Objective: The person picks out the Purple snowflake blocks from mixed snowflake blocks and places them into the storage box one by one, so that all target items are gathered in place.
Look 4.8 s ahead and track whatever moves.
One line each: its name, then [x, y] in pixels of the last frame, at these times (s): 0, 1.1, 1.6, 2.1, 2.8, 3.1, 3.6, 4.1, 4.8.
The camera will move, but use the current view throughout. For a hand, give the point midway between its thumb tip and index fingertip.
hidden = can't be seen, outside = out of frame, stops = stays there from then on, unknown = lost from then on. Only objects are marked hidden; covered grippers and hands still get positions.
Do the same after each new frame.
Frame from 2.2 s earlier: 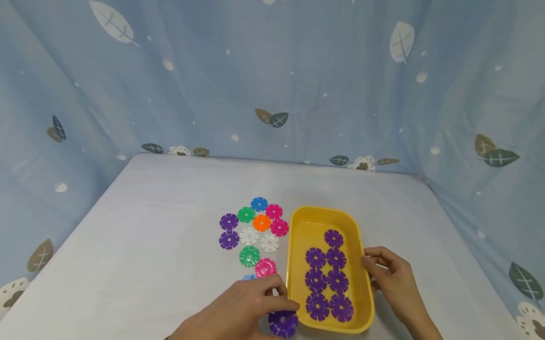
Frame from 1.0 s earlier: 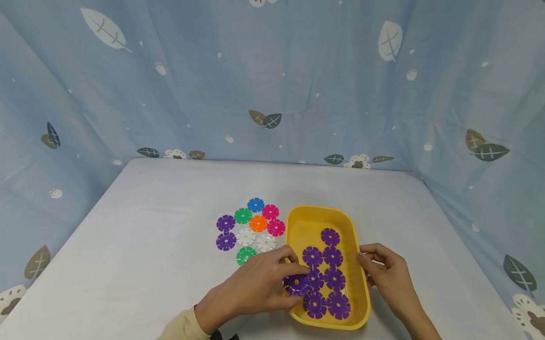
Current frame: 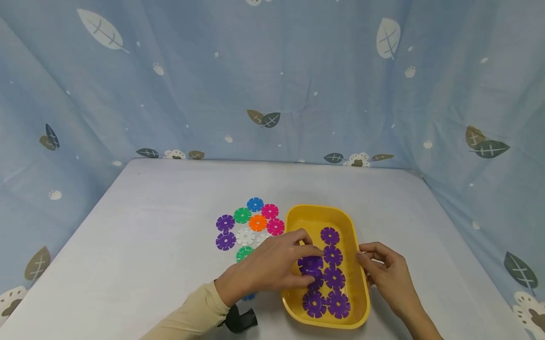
purple snowflake block: [310, 262] [314, 243] [314, 237] stops
left hand: [318, 272] [320, 250] [318, 242] [316, 240] [316, 242] [316, 242] [318, 243] [324, 250] [322, 277]

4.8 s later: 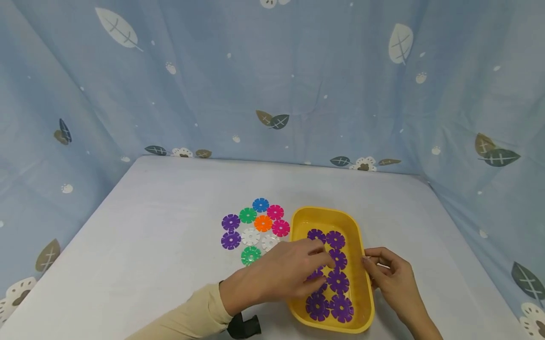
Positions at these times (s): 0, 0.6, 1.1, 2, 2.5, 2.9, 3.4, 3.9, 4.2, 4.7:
left hand: [328, 279] [316, 303] [302, 317] outside [256, 336] [242, 311] [232, 286] [222, 259] [222, 249] [227, 242]

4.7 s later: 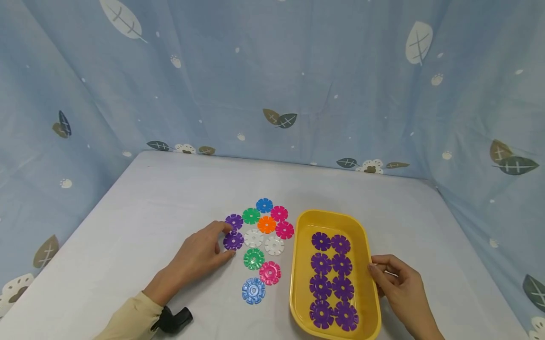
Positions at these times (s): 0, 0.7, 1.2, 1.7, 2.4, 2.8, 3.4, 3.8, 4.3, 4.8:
purple snowflake block: [232, 241] [232, 240] [231, 242] [229, 246] [224, 253] [224, 263] [227, 274] [231, 287] [232, 296] [241, 307]
left hand: [229, 244] [231, 241] [232, 246] [232, 253] [227, 260] [228, 269] [230, 282] [233, 294] [236, 305] [247, 317]

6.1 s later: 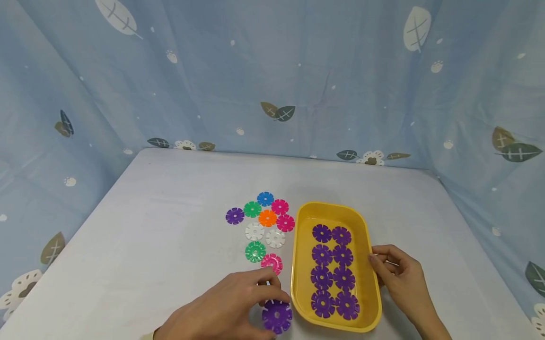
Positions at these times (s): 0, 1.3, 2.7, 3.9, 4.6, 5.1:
purple snowflake block: [277, 315] [311, 291] [316, 294] [315, 295] [315, 294] hidden
left hand: [286, 328] [317, 303] [316, 304] [314, 309] [318, 307] [334, 305]

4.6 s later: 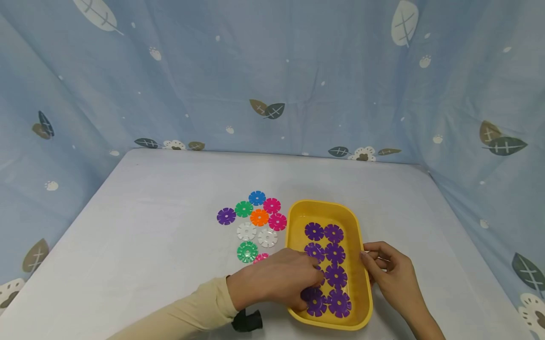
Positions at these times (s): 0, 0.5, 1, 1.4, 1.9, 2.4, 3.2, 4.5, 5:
left hand: [311, 306] [326, 304] [324, 307] [316, 320] [308, 336] outside outside [229, 303] [223, 292]

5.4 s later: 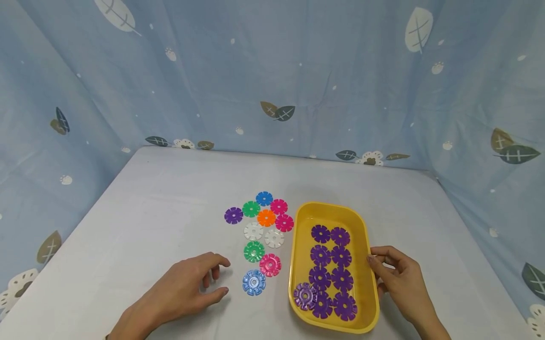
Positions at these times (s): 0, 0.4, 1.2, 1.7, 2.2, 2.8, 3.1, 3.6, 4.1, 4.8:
purple snowflake block: [233, 215] [233, 215] [233, 215] [233, 215] [233, 215] [233, 215] [235, 214] [233, 214] [230, 218] [225, 224]
left hand: [226, 284] [225, 278] [223, 256] [226, 238] [227, 225] [234, 217] [236, 214] [235, 214] [232, 223] [227, 229]

